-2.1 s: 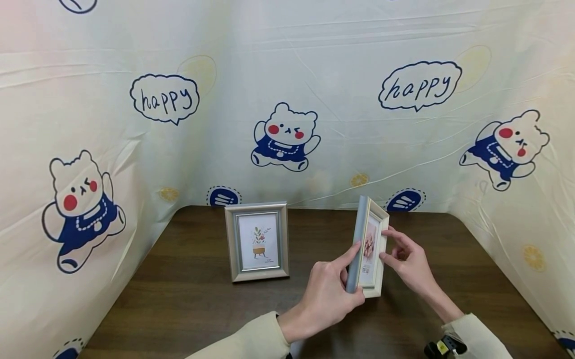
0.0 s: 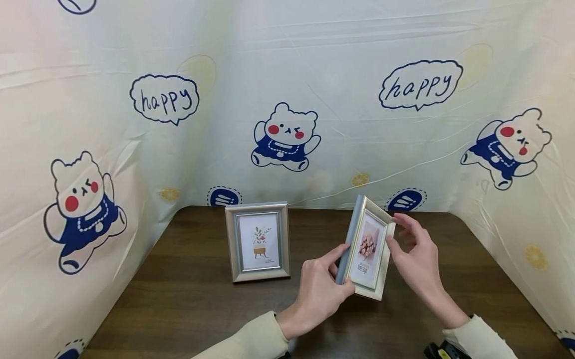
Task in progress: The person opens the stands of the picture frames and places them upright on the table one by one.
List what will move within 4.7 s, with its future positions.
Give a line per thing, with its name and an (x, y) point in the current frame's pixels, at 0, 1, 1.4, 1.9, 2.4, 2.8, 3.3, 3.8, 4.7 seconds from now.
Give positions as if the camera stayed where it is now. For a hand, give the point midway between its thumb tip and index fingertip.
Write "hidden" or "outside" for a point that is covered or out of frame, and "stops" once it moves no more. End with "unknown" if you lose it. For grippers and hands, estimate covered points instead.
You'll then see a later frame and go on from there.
left hand: (342, 262) (344, 261) (348, 263) (351, 265) (352, 268) (352, 270) (351, 271) (354, 271) (356, 271)
right hand: (385, 227) (356, 209) (358, 206) (361, 205) (363, 202) (361, 206) (359, 208) (360, 205) (365, 202)

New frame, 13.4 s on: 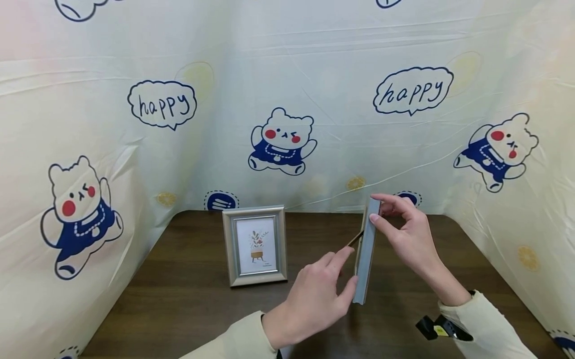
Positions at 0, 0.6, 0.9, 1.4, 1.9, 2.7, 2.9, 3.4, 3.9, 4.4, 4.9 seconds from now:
cream picture frame with pink flower photo: (366, 249) (367, 246) (366, 245) (366, 245) (366, 243) (364, 242) (364, 242) (363, 242) stops
left hand: (348, 265) (359, 275) (361, 276) (360, 276) (359, 269) (357, 266) (356, 266) (355, 265) (353, 264) (349, 263) (347, 263)

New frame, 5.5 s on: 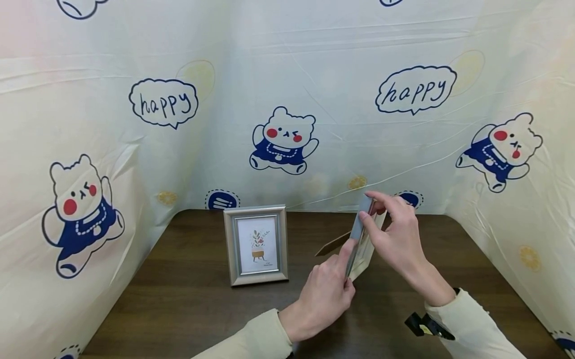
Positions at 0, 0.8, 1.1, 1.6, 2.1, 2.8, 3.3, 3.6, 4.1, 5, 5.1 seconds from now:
left hand: (346, 262) (344, 260) (343, 259) (342, 259) (339, 258) (336, 258) (338, 260) (336, 258) (334, 259) stops
right hand: (356, 205) (353, 203) (352, 202) (348, 203) (345, 203) (345, 203) (353, 204) (362, 203) (380, 209) (385, 215) (384, 215)

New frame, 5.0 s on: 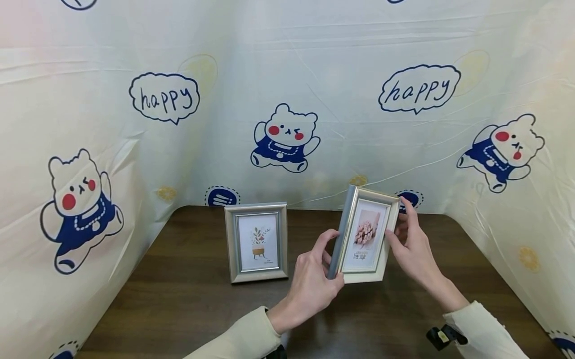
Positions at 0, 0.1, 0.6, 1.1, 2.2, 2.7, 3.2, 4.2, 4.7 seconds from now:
left hand: (333, 255) (333, 254) (334, 254) (333, 255) (326, 252) (325, 251) (324, 252) (321, 248) (320, 246)
right hand: (386, 214) (386, 214) (384, 215) (385, 217) (387, 221) (387, 221) (387, 222) (383, 226) (382, 227)

